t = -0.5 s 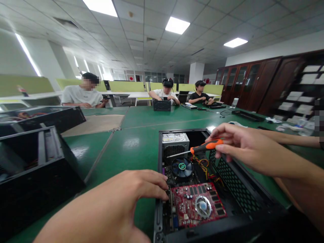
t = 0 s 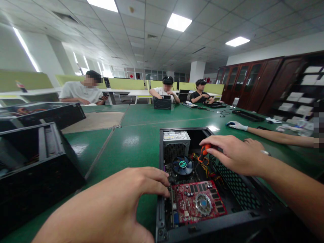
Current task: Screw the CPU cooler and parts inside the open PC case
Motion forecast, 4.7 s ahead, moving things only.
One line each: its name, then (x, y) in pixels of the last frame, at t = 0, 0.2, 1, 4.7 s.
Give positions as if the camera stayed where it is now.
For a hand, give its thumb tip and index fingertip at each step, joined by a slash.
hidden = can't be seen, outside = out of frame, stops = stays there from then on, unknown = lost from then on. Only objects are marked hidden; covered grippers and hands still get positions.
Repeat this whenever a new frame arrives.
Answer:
orange-handled screwdriver: (205, 151) (204, 151) (188, 152) (190, 208)
open PC case with black fan: (202, 184) (203, 183) (204, 183) (258, 135)
left hand: outside/(173, 201) outside/(172, 201) outside/(172, 199) (153, 173)/(162, 172)
right hand: (208, 149)/(200, 147) (208, 149)/(199, 147) (192, 148)/(185, 147) outside/(146, 242)

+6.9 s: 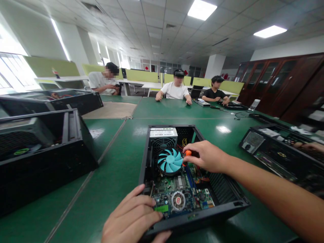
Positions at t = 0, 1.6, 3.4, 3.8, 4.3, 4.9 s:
orange-handled screwdriver: (187, 155) hidden (290, 183) (202, 167) (171, 161) (186, 147)
open PC case with black fan: (286, 159) (286, 159) (193, 185) (192, 194) (186, 191) (187, 188)
right hand: (186, 160)/(185, 157) (160, 237)/(153, 229) (250, 199)/(250, 198) (157, 177)/(175, 162) (168, 182)/(173, 163) (188, 148)/(179, 141)

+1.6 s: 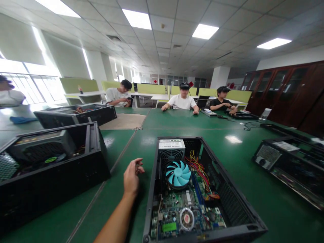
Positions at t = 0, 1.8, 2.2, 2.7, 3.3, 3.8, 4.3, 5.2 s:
orange-handled screwdriver: hidden (301, 205) (212, 182) (180, 174) (196, 161) (194, 164) (193, 166) (174, 168)
open PC case with black fan: (294, 169) (203, 201) (202, 209) (197, 206) stops
left hand: (136, 162)/(142, 161) (166, 165)/(171, 172) (162, 163)/(166, 178) stops
right hand: outside (261, 218)/(262, 217) (168, 189)/(184, 175) (178, 196)/(182, 176) (197, 162)/(188, 155) (194, 165)/(188, 160) (189, 170)/(190, 165) (174, 173)/(168, 170)

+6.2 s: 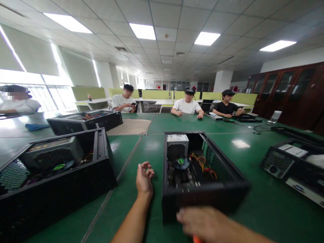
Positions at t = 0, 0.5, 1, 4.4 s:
orange-handled screwdriver: (196, 238) hidden hidden (202, 203)
open PC case with black fan: (197, 172) (181, 117) stops
left hand: (141, 163)/(149, 163) (147, 161)/(153, 162) (159, 162)/(161, 161) unknown

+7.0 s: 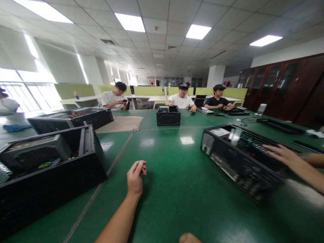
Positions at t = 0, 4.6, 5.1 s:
left hand: (143, 162)/(146, 163) (192, 209)/(181, 207) (165, 164)/(166, 174)
right hand: (203, 225)/(190, 219) outside/(154, 230) unknown

